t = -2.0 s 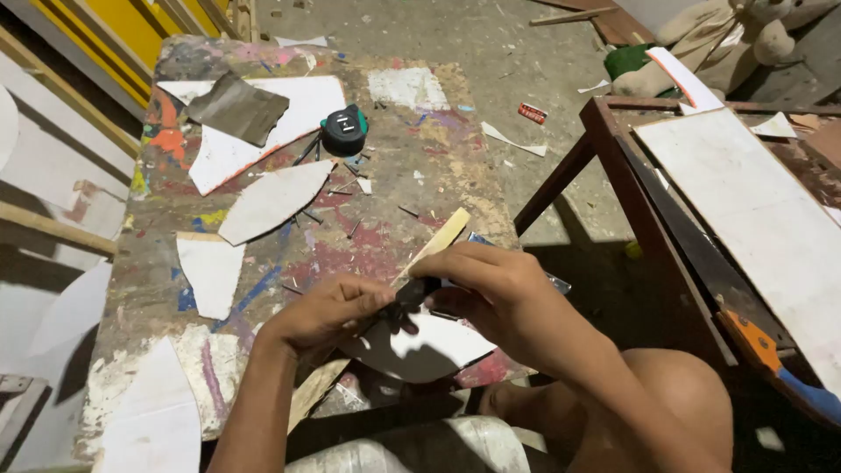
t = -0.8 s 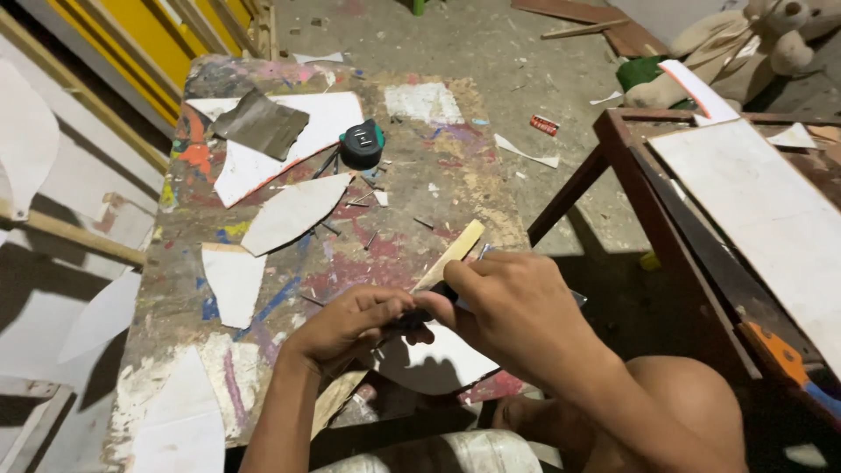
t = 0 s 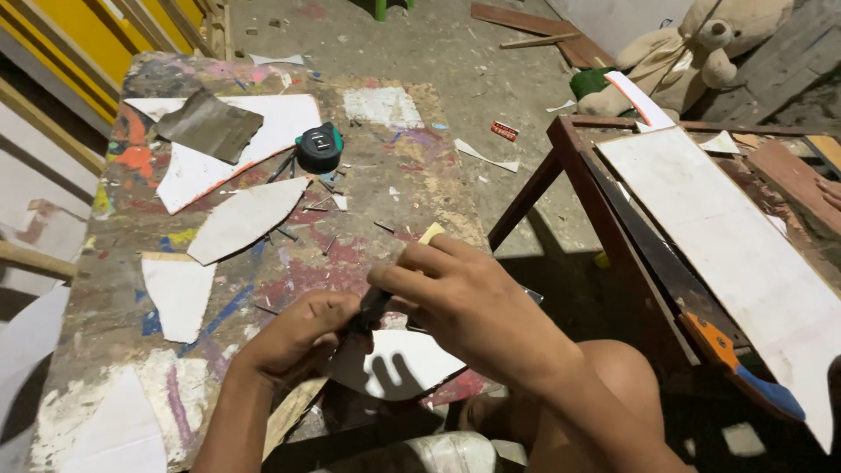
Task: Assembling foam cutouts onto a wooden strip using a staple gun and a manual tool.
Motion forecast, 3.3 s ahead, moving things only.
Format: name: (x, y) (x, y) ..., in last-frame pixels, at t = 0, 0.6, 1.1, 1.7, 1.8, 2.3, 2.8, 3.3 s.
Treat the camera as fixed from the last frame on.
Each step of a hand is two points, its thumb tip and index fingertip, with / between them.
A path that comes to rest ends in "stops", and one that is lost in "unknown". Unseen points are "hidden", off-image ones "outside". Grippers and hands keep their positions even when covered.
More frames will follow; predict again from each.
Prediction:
black-handled screwdriver: (371, 307) (386, 295) (374, 310) (371, 320) (369, 324) (369, 318) (368, 327) (380, 330)
left hand: (360, 302)/(362, 333) (365, 320)/(377, 305) (361, 314)/(372, 323) (349, 338)/(363, 313) (351, 351)/(365, 316) (352, 318)/(346, 349) (352, 335)/(367, 359) (364, 351)/(375, 365)
right hand: (407, 290)/(370, 279) (366, 294)/(410, 282) (405, 306)/(376, 277) (374, 308)/(402, 291) (372, 309)/(412, 298) (360, 346)/(367, 280) (381, 318)/(374, 294) (380, 319)/(430, 314)

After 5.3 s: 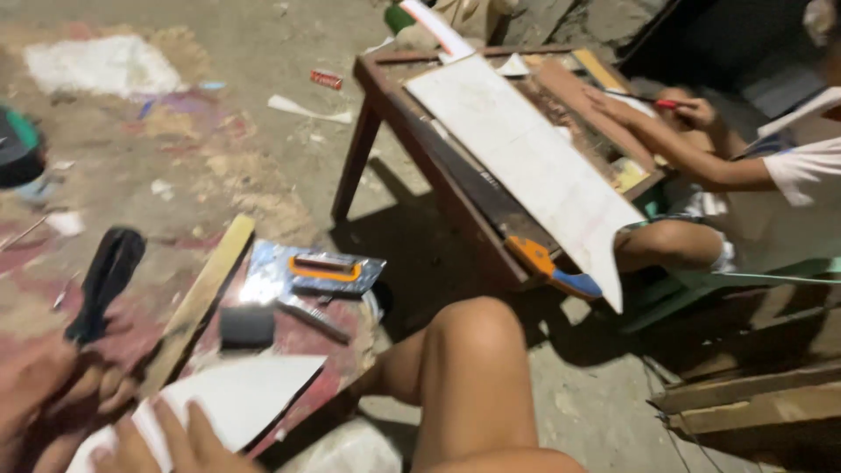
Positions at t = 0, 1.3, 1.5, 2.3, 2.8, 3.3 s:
black-handled screwdriver: (100, 292) (5, 254) outside (2, 381) outside outside
small metal screw: hidden hidden hidden hidden (30, 221) (122, 280)
left hand: (74, 351)/(129, 332) outside/(52, 307) outside (57, 429)/(34, 457) outside outside

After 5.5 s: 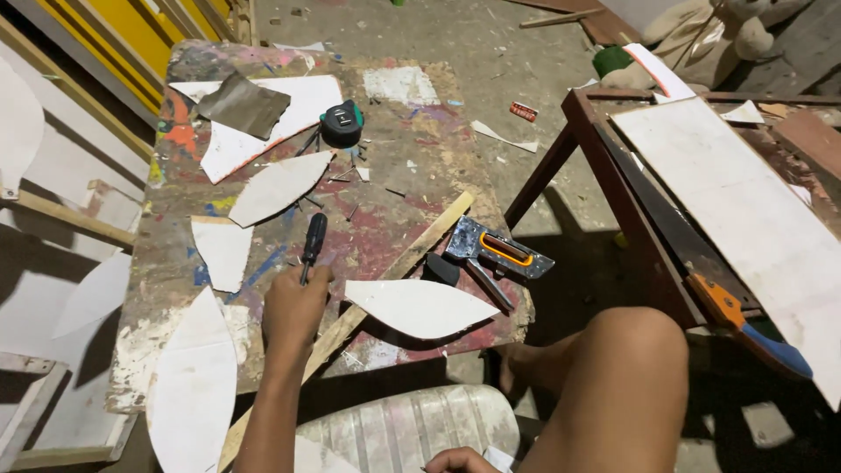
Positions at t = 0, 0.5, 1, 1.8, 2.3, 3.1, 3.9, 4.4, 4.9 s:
black-handled screwdriver: (313, 244) (311, 248) (324, 270) (323, 256) (328, 261) (329, 261) (299, 252) (293, 242) (301, 244)
white leaf-shaped foam cutout: (420, 307) (420, 307) (420, 307) (420, 307) (420, 307) (398, 319) (413, 321) (423, 318) (387, 328)
left hand: (333, 275)/(330, 289) (332, 274)/(330, 292) (324, 294)/(320, 319) (302, 277)/(305, 323) (308, 278)/(303, 326) (311, 279)/(304, 326) (299, 285)/(310, 309) (337, 318)/(317, 308) (353, 328)/(330, 304)

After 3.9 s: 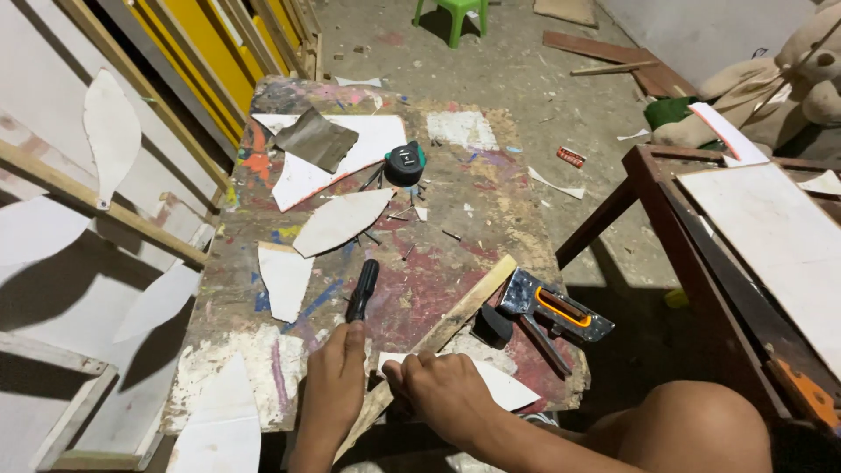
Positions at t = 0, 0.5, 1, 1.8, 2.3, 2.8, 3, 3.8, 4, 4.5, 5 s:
black-handled screwdriver: (361, 293) (356, 283) (365, 285) (354, 283) (341, 282) (345, 282) (346, 283) (364, 286) (381, 286) (396, 295) (414, 282)
white leaf-shaped foam cutout: (473, 381) (484, 379) (458, 390) stops
left hand: (358, 327)/(365, 352) (392, 366)/(373, 352) (408, 379)/(387, 350) (403, 359)/(373, 353) (385, 357)/(364, 345) (384, 358)/(364, 348) (385, 358)/(365, 348) (398, 369)/(377, 351) (406, 376)/(390, 355) (407, 373)/(389, 361) (408, 375)/(402, 346)
right hand: (390, 374)/(412, 377) (387, 366)/(419, 379) (407, 353)/(418, 360) (413, 362)/(409, 360) (413, 373)/(413, 374) (416, 371)/(411, 371) (417, 372)/(414, 374) (404, 364)/(430, 384) (402, 370)/(427, 386) (408, 372)/(432, 357) (426, 263)/(424, 240)

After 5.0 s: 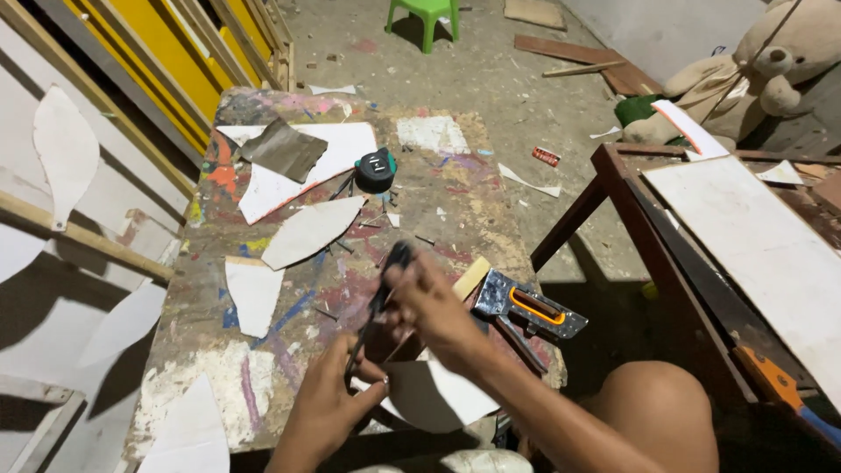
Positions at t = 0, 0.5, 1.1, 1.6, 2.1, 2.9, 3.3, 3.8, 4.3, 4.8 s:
black-handled screwdriver: (385, 289) (418, 313) (423, 325) (426, 367) (437, 362) (426, 348) (420, 349) (429, 343) (419, 327) (419, 336)
long wooden strip: (392, 363) (392, 363) (392, 363) (392, 363) (392, 363) (392, 363) (392, 363) (392, 363) (372, 393) (373, 399)
left hand: (383, 384)/(377, 354) (380, 388)/(367, 366) (378, 388)/(367, 369) (387, 383)/(366, 366) (386, 380)/(366, 373) (395, 390)/(397, 363) (388, 383)/(389, 375) (423, 395)/(412, 336) (417, 339)/(432, 328) (403, 340)/(420, 325)
right hand: (395, 269)/(394, 247) (422, 311)/(420, 290) (433, 331)/(428, 302) (442, 386)/(420, 362) (450, 380)/(432, 357) (425, 354)/(441, 322) (456, 351)/(422, 316) (429, 323)/(483, 339) (449, 348)/(425, 309) (420, 336)/(443, 321)

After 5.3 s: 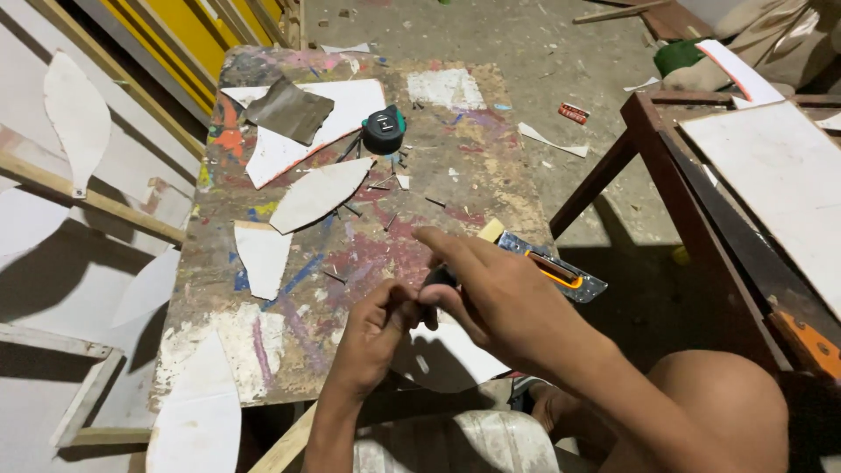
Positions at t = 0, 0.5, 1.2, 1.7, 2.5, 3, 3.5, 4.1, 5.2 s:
black-handled screwdriver: (434, 282) (433, 280) (424, 307) (433, 290) (446, 303) (428, 308) (425, 298) (431, 294) (406, 293)
left hand: (419, 303)/(423, 313) (416, 301)/(431, 291) (409, 286)/(420, 325) (430, 317)/(431, 321) (434, 325)/(434, 310) (406, 296)/(430, 325) (404, 296)/(421, 330) (411, 315)/(421, 303) (391, 316)/(413, 304)
right hand: (423, 294)/(414, 233) (419, 296)/(454, 275) (456, 314)/(430, 276) (409, 308)/(475, 295) (432, 299)/(487, 299) (439, 295)/(475, 288) (448, 304)/(427, 265) (409, 282)/(468, 292) (415, 302)/(410, 260)

